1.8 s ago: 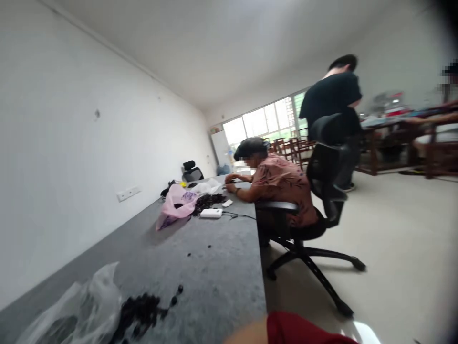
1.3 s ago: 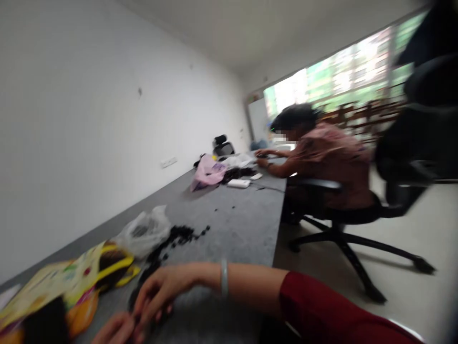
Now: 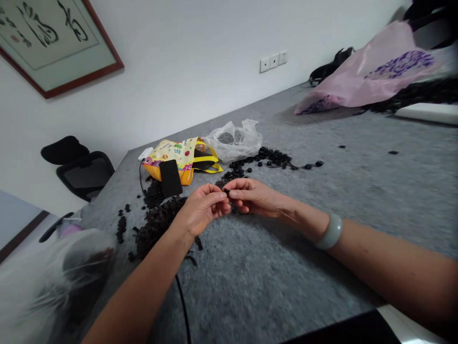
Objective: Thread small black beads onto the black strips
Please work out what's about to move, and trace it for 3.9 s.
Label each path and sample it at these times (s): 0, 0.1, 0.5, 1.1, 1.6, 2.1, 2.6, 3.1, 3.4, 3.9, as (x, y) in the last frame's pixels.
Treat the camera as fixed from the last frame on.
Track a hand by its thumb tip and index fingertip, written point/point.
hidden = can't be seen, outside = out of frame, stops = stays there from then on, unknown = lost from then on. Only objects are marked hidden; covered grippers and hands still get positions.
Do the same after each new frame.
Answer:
right hand: (228, 195)/(225, 194) (228, 196)/(225, 194) (227, 197)/(224, 194) (229, 202)/(228, 202) (231, 203)/(228, 204) (231, 199)/(229, 197) (230, 197)/(227, 194) stops

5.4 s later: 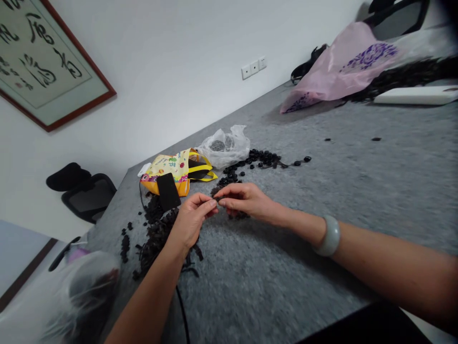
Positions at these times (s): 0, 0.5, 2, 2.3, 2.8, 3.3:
right hand: (220, 203)/(214, 199) (221, 206)/(214, 201) (220, 203)/(220, 201) (219, 202)/(217, 200) (219, 200)/(224, 206) (216, 204)/(225, 208)

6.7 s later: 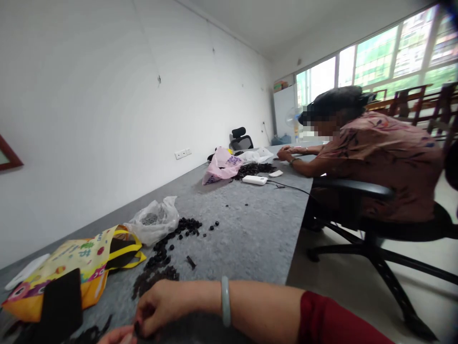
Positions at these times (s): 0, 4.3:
black strip: (137, 330) (158, 338)
pink plastic bag with purple print: (223, 166) (217, 178)
right hand: (143, 341)/(142, 331) (214, 181)/(215, 179)

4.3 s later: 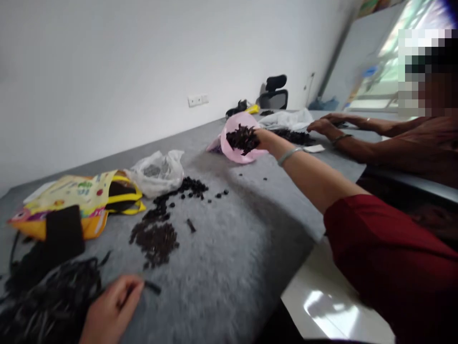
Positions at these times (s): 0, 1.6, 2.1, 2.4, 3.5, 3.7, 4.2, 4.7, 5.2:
black strip: (151, 287) (102, 297) (123, 278) (148, 234) (124, 265) (128, 263) stops
handful of black strips: (245, 140) (216, 216) stops
left hand: (139, 289)/(139, 294) (90, 304)/(86, 298) (120, 283)/(120, 283) (143, 271)/(148, 270) (121, 267)/(121, 263) (123, 267)/(122, 263) (125, 266)/(124, 263) (125, 267)/(124, 264) (129, 269)/(128, 266)

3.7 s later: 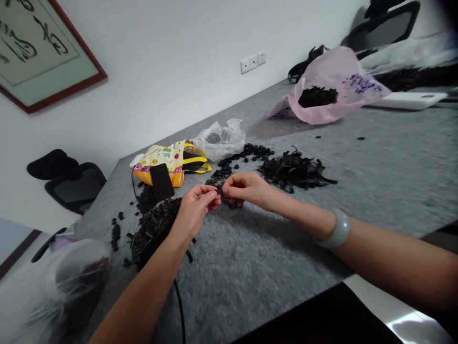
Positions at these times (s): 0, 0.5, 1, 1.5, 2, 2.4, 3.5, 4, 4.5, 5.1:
left hand: (218, 191)/(214, 191) (219, 192)/(215, 192) (219, 193)/(216, 193) (221, 195)/(218, 194) (222, 193)/(217, 190) (223, 194)/(219, 195) (209, 186)/(209, 184) (217, 185)/(213, 186) (217, 192)/(210, 191) (221, 193)/(214, 194)
right hand: (222, 193)/(224, 194) (224, 193)/(226, 193) (224, 194)/(226, 194) (226, 196)/(228, 197) (221, 194)/(223, 193) (221, 194)/(223, 193) (221, 185)/(220, 186) (219, 188)/(219, 191) stops

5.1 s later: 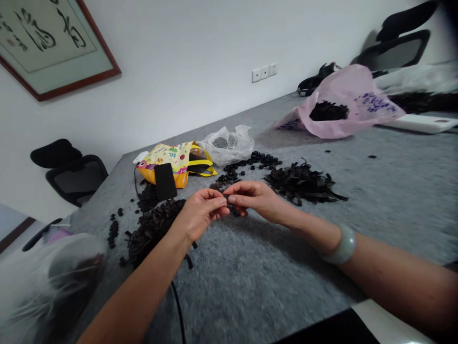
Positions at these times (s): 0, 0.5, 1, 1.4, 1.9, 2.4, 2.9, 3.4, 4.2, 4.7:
left hand: (230, 199)/(222, 199) (230, 201)/(222, 196) (229, 199)/(223, 191) (227, 199)/(220, 196) (224, 198)/(222, 197) (224, 199)/(222, 196) (225, 197)/(221, 188) (224, 201)/(227, 204) (221, 190)/(218, 193) (226, 195)/(220, 198)

